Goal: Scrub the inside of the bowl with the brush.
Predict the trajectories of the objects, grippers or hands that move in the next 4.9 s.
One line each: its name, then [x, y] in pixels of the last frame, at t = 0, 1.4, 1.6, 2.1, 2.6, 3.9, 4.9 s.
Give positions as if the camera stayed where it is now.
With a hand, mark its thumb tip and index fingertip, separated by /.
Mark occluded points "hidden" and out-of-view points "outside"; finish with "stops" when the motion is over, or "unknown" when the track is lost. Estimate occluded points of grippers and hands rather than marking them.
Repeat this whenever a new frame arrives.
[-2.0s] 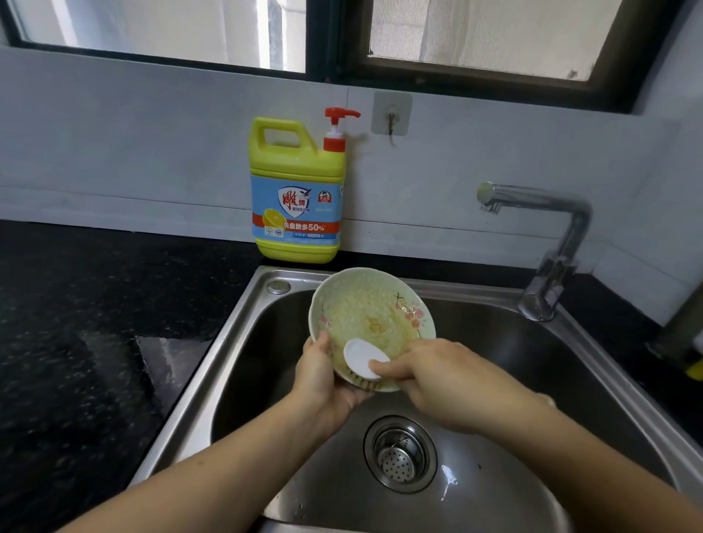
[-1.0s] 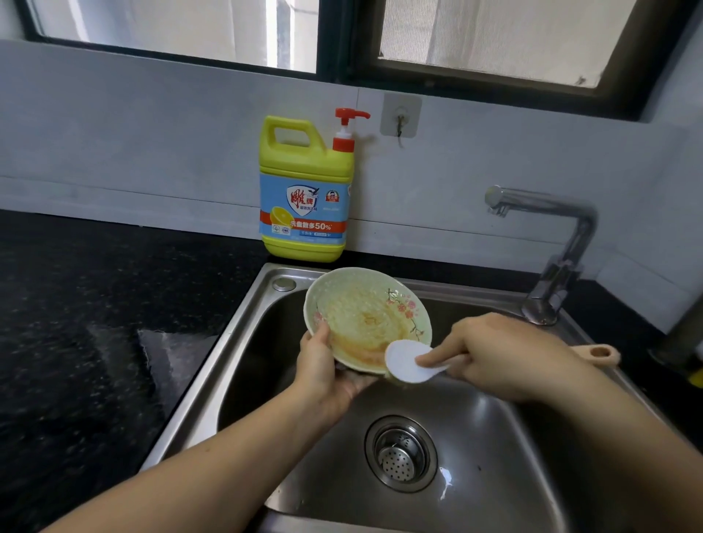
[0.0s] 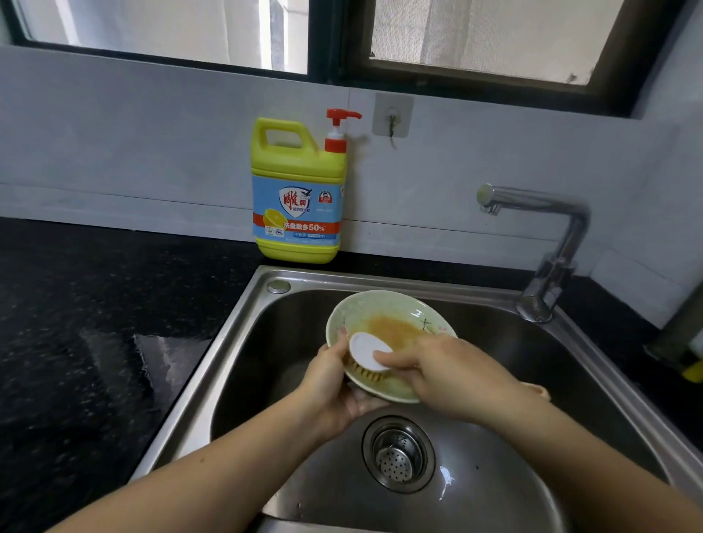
pale green floral bowl: [390, 339] [398, 355] [389, 355] [412, 366] [411, 364] [393, 337] [400, 363]
white dish brush with wooden handle: [371, 353] [436, 376] [405, 386] [432, 326] [403, 321] [395, 362] [384, 332]
left hand: [353, 331]/[373, 347] [353, 333]/[364, 333] [351, 334]/[362, 336] [365, 339]/[383, 348] [363, 333]/[387, 347] [347, 321]/[369, 329] [355, 333]/[374, 339]
right hand: [384, 368]/[362, 349] [460, 369]/[437, 362] [426, 380]/[400, 375] [450, 334]/[432, 317] [428, 336]/[394, 312] [416, 366]/[385, 357] [411, 343]/[372, 321]

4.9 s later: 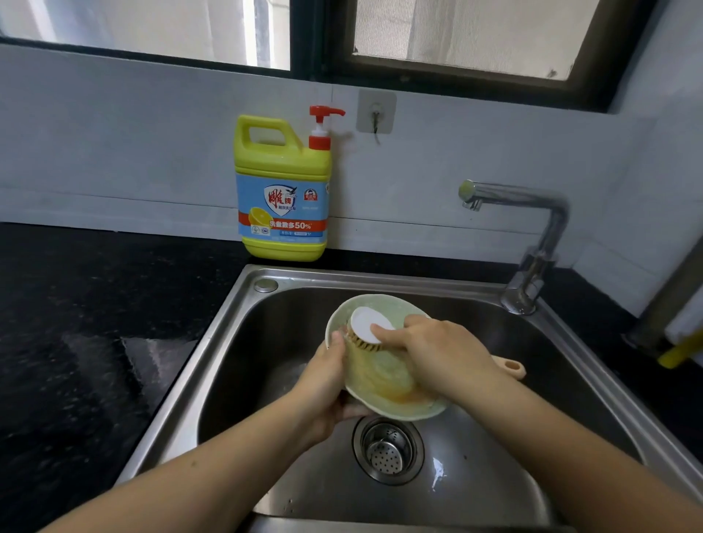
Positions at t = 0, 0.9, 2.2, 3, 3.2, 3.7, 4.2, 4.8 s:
pale green floral bowl: [387, 358] [365, 346] [376, 342] [378, 334] [378, 327] [377, 336] [384, 329] [381, 336]
white dish brush with wooden handle: [371, 327] [392, 320] [396, 319] [418, 350] [367, 350] [351, 321] [372, 351] [403, 300]
left hand: [342, 330]/[362, 335] [344, 370]/[341, 333] [356, 362]/[349, 328] [331, 307]/[352, 308] [328, 309]/[354, 313] [328, 312]/[362, 318] [328, 312]/[362, 319] [329, 312]/[353, 312]
right hand: [398, 338]/[359, 318] [416, 332]/[392, 312] [416, 336]/[392, 312] [437, 350]/[423, 343] [382, 357]/[364, 343] [371, 332]/[353, 315] [386, 353]/[360, 342] [430, 305]/[406, 290]

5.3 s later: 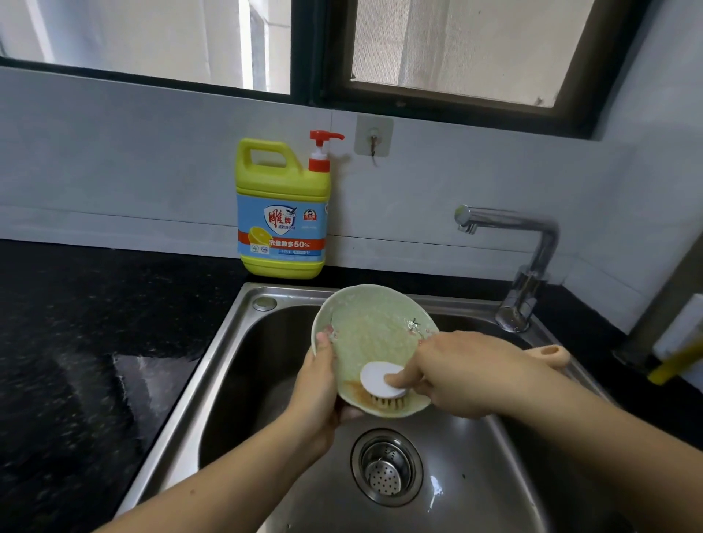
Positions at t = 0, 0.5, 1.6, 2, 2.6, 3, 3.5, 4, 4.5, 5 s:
pale green floral bowl: [375, 348] [384, 358] [389, 360] [384, 359] [398, 358] [398, 353] [377, 329] [382, 342] [374, 342] [373, 337]
white dish brush with wooden handle: [384, 381] [383, 330] [390, 319] [433, 366] [455, 365] [438, 364] [362, 379] [433, 324] [424, 365] [426, 334]
left hand: [326, 329]/[347, 330] [331, 336]/[359, 343] [339, 335]/[363, 337] [340, 335]/[355, 327] [366, 362]/[372, 316] [367, 357]/[373, 310] [327, 325]/[335, 313] [351, 346]/[348, 314] [349, 366]/[345, 312] [350, 364]/[340, 310]
right hand: [409, 375]/[375, 370] [412, 338]/[372, 323] [425, 330]/[386, 306] [462, 370]/[436, 355] [470, 372]/[442, 350] [470, 375]/[430, 346] [380, 393]/[352, 370] [461, 333]/[442, 315] [453, 364]/[420, 345] [453, 343]/[428, 322]

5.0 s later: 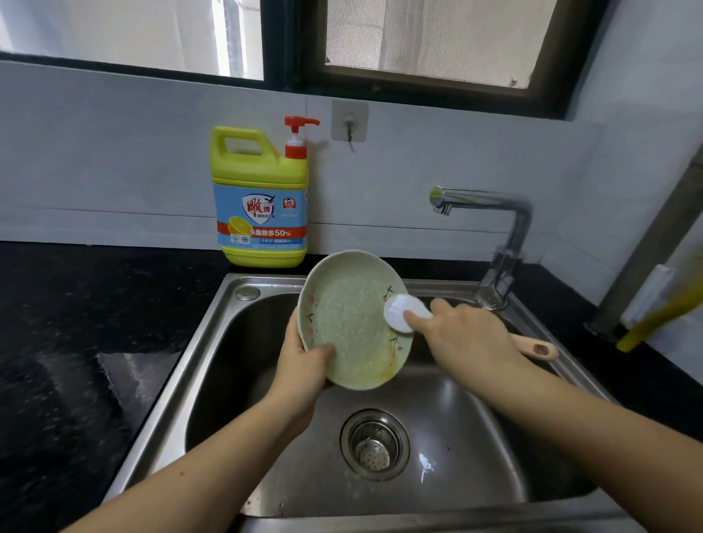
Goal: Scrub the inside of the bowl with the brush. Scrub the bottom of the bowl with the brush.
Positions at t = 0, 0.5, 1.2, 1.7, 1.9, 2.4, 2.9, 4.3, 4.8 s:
pale green floral bowl: [355, 320] [362, 312] [373, 322] [382, 308] [397, 316] [403, 330] [392, 348] [378, 359] [380, 363]
white dish brush with wooden handle: [406, 314] [374, 363] [428, 293] [462, 285] [473, 282] [473, 295] [459, 290] [399, 301] [415, 305]
left hand: [333, 347]/[321, 295] [319, 313]/[324, 298] [334, 319]/[340, 307] [366, 361]/[364, 367] [366, 364]/[350, 378] [360, 399]/[375, 379] [394, 355]/[380, 336] [378, 352]/[366, 327] [377, 353]/[365, 328]
right hand: [432, 322]/[408, 303] [407, 370]/[362, 345] [421, 322]/[418, 318] [435, 308]/[434, 317] [447, 313]/[442, 325] [445, 344]/[445, 348] [442, 303]/[440, 315] [415, 336]/[401, 282] [434, 327]/[427, 273]

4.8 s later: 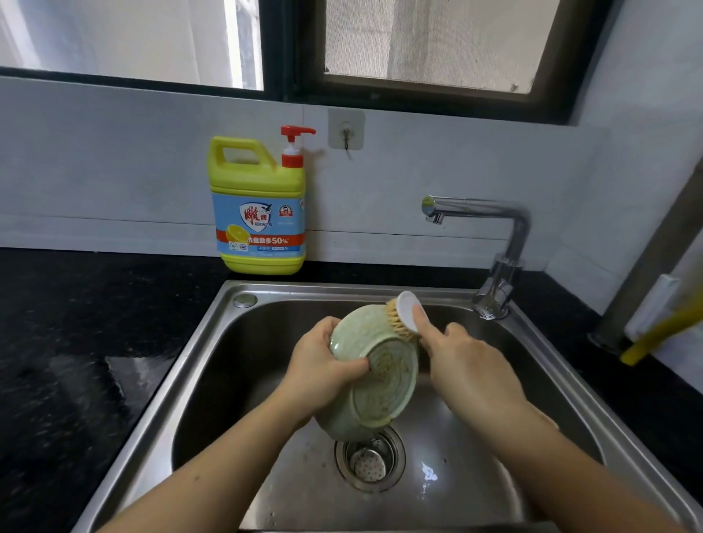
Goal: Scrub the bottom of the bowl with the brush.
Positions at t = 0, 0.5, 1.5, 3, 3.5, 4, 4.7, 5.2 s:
pale green floral bowl: [370, 373] [368, 374] [369, 369] [371, 371] [370, 377] [373, 356] [364, 356] [365, 364]
white dish brush with wooden handle: [406, 314] [407, 324] [402, 317] [376, 328] [373, 318] [405, 320] [397, 316] [383, 318]
left hand: [368, 363]/[356, 337] [365, 363]/[356, 339] [369, 361]/[355, 336] [367, 366]/[368, 330] [373, 371]/[373, 331] [385, 375]/[369, 345] [357, 352]/[347, 327] [362, 354]/[348, 329]
right hand: [426, 337]/[419, 282] [432, 350]/[412, 294] [424, 341]/[411, 292] [400, 373]/[382, 326] [399, 360]/[377, 308] [429, 330]/[404, 288] [422, 364]/[404, 317] [419, 380]/[398, 328]

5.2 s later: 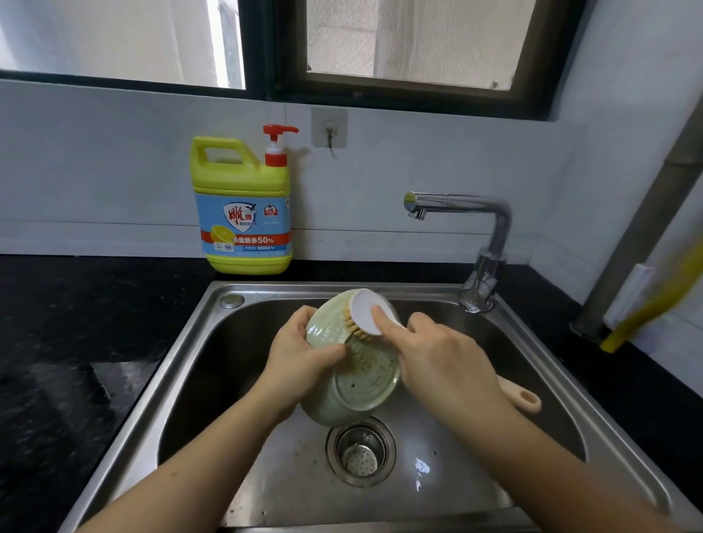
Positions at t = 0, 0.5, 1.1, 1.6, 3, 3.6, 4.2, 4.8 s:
pale green floral bowl: [351, 360] [350, 365] [351, 361] [352, 354] [350, 346] [368, 386] [355, 368] [357, 373]
white dish brush with wooden handle: [369, 314] [359, 320] [383, 307] [397, 299] [426, 304] [400, 304] [378, 305] [402, 316]
left hand: [348, 351]/[334, 326] [350, 358]/[341, 334] [348, 351]/[330, 324] [333, 341]/[323, 311] [330, 335]/[317, 304] [365, 387]/[366, 353] [353, 363]/[350, 329] [354, 369]/[351, 340]
right hand: [405, 374]/[383, 323] [397, 385]/[369, 329] [401, 329]/[386, 290] [414, 318]/[403, 280] [397, 333]/[403, 302] [401, 375]/[391, 307] [394, 330]/[381, 290] [414, 317]/[403, 297]

